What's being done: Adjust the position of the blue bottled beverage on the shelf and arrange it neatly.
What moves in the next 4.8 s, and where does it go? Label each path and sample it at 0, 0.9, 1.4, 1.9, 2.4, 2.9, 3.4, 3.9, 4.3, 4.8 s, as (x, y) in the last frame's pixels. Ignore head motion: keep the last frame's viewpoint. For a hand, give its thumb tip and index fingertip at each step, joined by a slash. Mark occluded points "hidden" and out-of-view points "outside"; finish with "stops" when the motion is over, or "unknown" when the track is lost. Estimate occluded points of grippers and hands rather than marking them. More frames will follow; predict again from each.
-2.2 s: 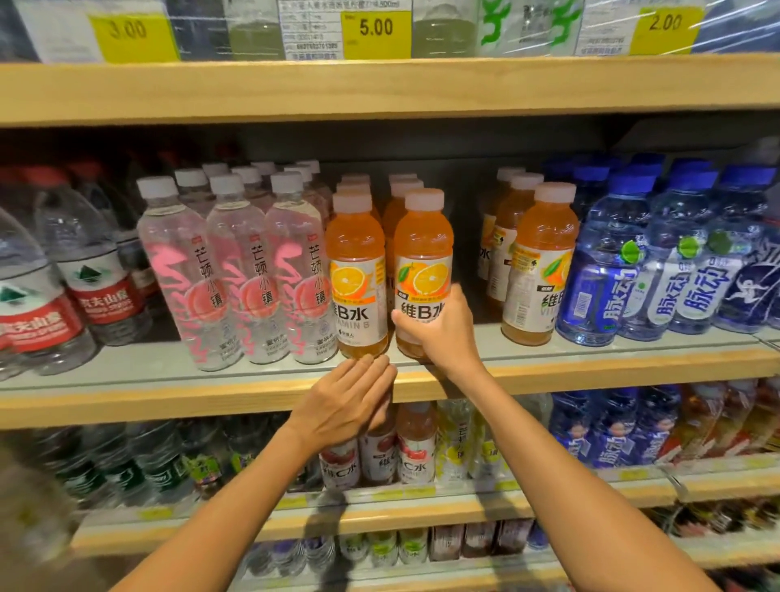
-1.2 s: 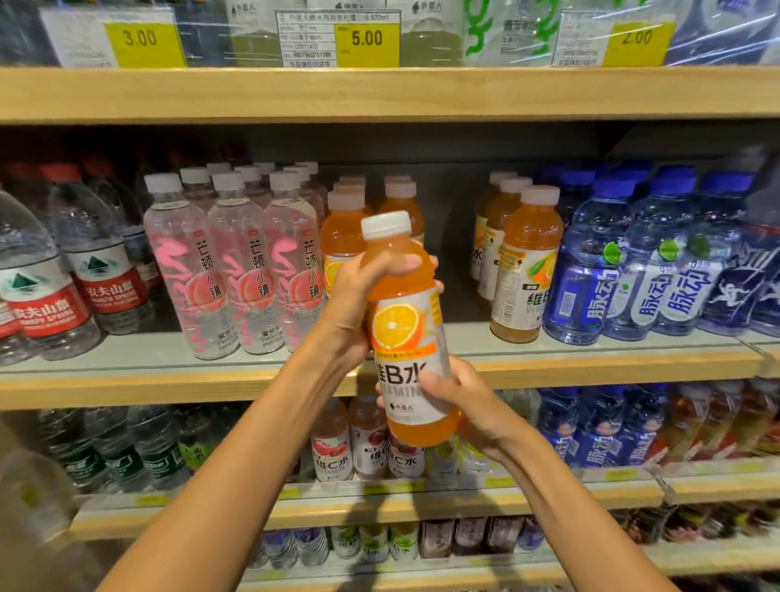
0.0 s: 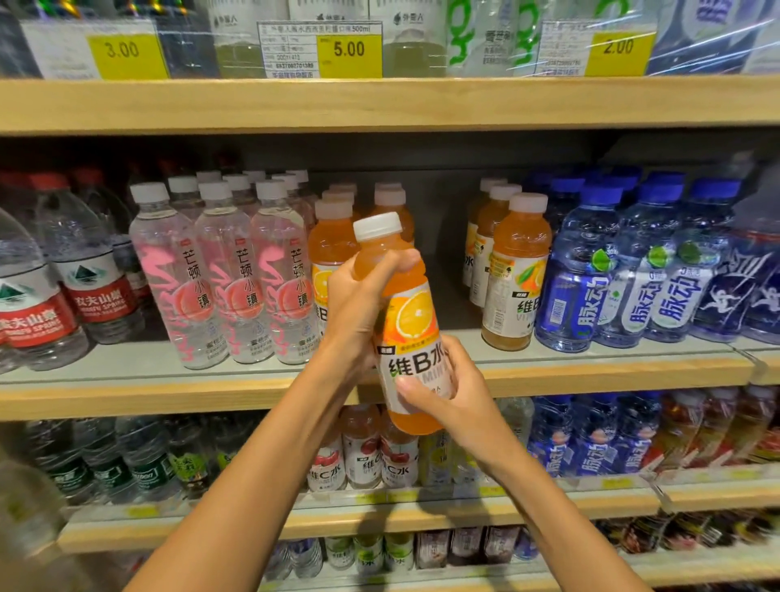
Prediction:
orange vitamin B drink bottle: (403, 325) (406, 326) (387, 342) (392, 335) (442, 282) (441, 273) (445, 251) stops
orange vitamin B drink bottle: (392, 207) (392, 207) (392, 207) (392, 207) (392, 207) (392, 207) (392, 207) (364, 236) (374, 246) (405, 287)
left hand: (425, 263)/(411, 255) (406, 259)/(403, 254) (406, 267)/(414, 255) (379, 262)/(413, 270) (402, 363)/(392, 362) (405, 378)/(398, 362) (403, 377)/(396, 362) (342, 394)/(344, 363) (345, 390)/(345, 361) (350, 350)/(346, 341)
right hand: (391, 384)/(405, 341) (380, 387)/(407, 348) (395, 394)/(375, 358) (374, 398)/(389, 349) (411, 321)/(455, 298) (422, 322)/(467, 295) (439, 299)/(464, 287) (378, 301)/(397, 301) (376, 306)/(389, 309) (392, 336)/(425, 302)

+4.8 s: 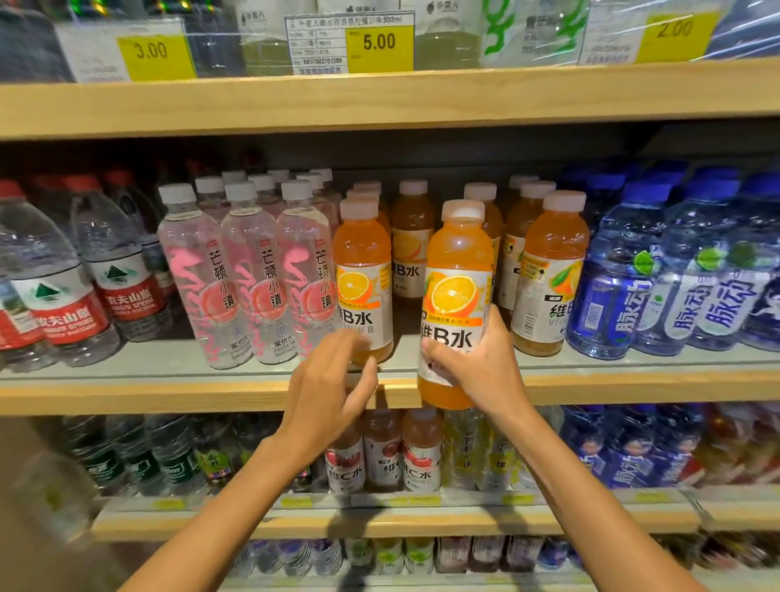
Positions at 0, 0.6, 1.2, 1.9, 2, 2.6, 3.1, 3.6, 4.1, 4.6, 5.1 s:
orange vitamin B drink bottle: (455, 305) (442, 369) (456, 368) (446, 334) (443, 341) (430, 373) (445, 335) (438, 347) (443, 364) (489, 296) (483, 287)
left hand: (375, 355)/(370, 344) (466, 282)/(454, 283) (420, 251)/(473, 253) (460, 255)/(430, 254) (451, 260)/(433, 263) (402, 264)/(459, 254) (437, 258)/(429, 257) (442, 271)/(436, 261) (443, 280)/(473, 269) (432, 372)/(425, 364) (430, 388)/(426, 362)
right hand: (418, 340)/(452, 306) (398, 421)/(431, 370) (435, 394)/(368, 387) (416, 400)/(450, 345) (410, 407)/(445, 349) (411, 431)/(371, 402) (411, 399)/(446, 357) (423, 415)/(423, 361) (415, 420)/(406, 379) (447, 335)/(479, 309) (452, 341)/(507, 313)

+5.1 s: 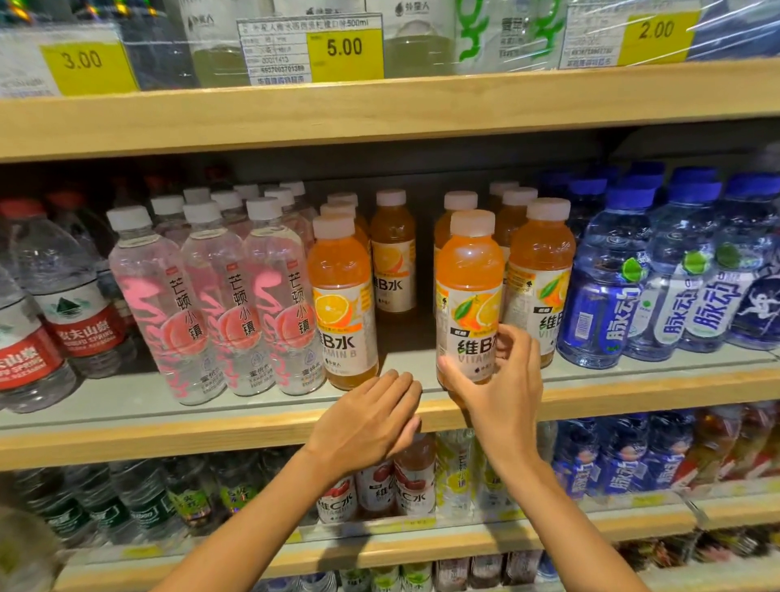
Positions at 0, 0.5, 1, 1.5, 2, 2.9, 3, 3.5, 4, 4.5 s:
orange vitamin B drink bottle: (469, 303) (462, 277) (459, 269) stops
orange vitamin B drink bottle: (392, 254) (392, 254) (392, 254) (395, 254) (407, 289) (400, 372) (402, 372) (420, 387) (430, 356) (410, 370)
left hand: (419, 411)/(414, 382) (419, 413)/(415, 382) (349, 424)/(349, 400) (342, 429)/(345, 394) (339, 422)/(339, 395) (407, 288)/(409, 280) (433, 294)/(413, 283) (409, 272)/(460, 271) (410, 279)/(410, 274) (426, 289)/(427, 283)
right hand: (440, 359)/(495, 327) (450, 325)/(477, 314) (435, 320)/(450, 305) (381, 293)/(414, 278) (384, 335)/(431, 317) (370, 435)/(395, 369) (375, 441)/(404, 368) (437, 413)/(341, 427) (403, 395)/(411, 376) (436, 387)/(398, 371)

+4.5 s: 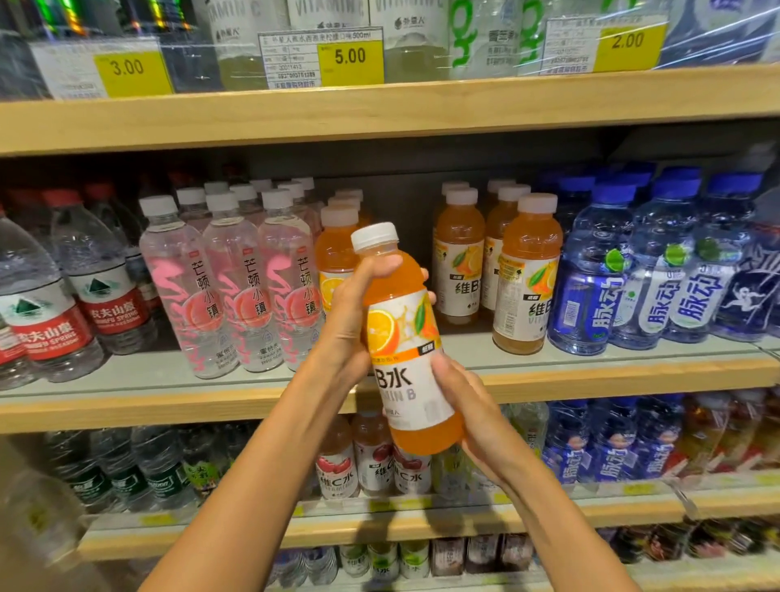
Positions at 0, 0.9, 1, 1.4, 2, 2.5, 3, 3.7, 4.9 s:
orange vitamin B drink bottle: (402, 339) (403, 331) (403, 335) (397, 347) (415, 324) (466, 290) (474, 284) stops
orange vitamin B drink bottle: (338, 262) (338, 262) (338, 262) (338, 262) (338, 262) (338, 262) (338, 262) (338, 262) (356, 354)
left hand: (419, 269)/(421, 267) (406, 251)/(400, 258) (407, 254)/(401, 266) (375, 253)/(422, 269) (377, 288)/(399, 299) (428, 382)/(419, 366) (427, 386)/(420, 365) (327, 392)/(328, 366) (392, 273)/(377, 273)
right hand: (425, 355)/(394, 347) (399, 348)/(410, 356) (402, 364)/(410, 356) (432, 341)/(367, 361) (417, 345)/(408, 324) (450, 315)/(466, 297) (448, 339)/(499, 311) (361, 334)/(387, 309) (346, 417)/(369, 368)

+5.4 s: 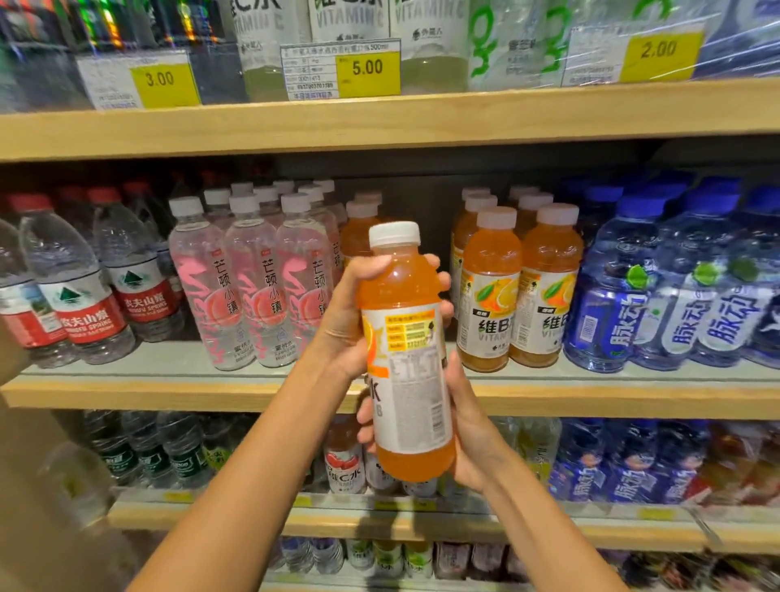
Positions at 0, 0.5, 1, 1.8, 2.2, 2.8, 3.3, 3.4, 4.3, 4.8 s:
orange vitamin B drink bottle: (407, 354) (449, 348) (403, 325) (394, 311) (390, 326) (393, 330) (382, 335) (380, 336) (410, 300) (411, 296)
left hand: (410, 264)/(451, 264) (431, 280)/(438, 280) (392, 249)/(426, 262) (410, 246)/(413, 255) (403, 253)/(423, 268) (385, 253)/(408, 273) (411, 264)/(411, 269) (402, 261)/(417, 262) (380, 365)/(383, 358) (381, 393)/(380, 372)
right hand: (427, 350)/(356, 372) (441, 355)/(423, 351) (416, 330)/(378, 341) (390, 336)/(409, 343) (410, 339)/(393, 331) (407, 336)/(392, 329) (396, 342)/(392, 334) (414, 334)/(387, 323) (397, 326)/(417, 300) (388, 347)/(433, 313)

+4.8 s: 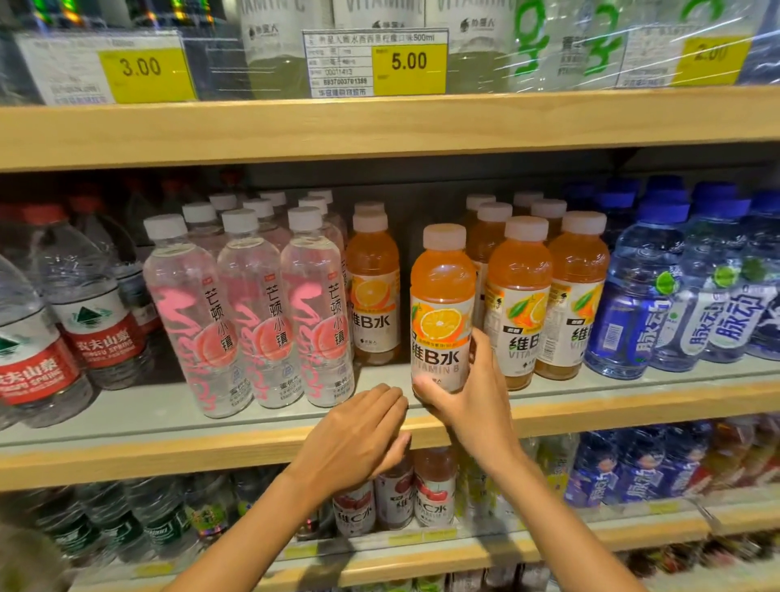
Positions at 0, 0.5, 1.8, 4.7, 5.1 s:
orange vitamin B drink bottle: (441, 317) (436, 286) (447, 275) stops
orange vitamin B drink bottle: (373, 290) (373, 290) (401, 316) (419, 355) (427, 352)
left hand: (409, 427)/(400, 401) (390, 434)/(389, 403) (353, 379)/(358, 369) (375, 254)/(406, 276) (429, 266)/(406, 270)
right hand: (411, 374)/(453, 331) (427, 339)/(453, 331) (371, 350)/(406, 322) (407, 384)/(382, 377) (395, 398)/(436, 352)

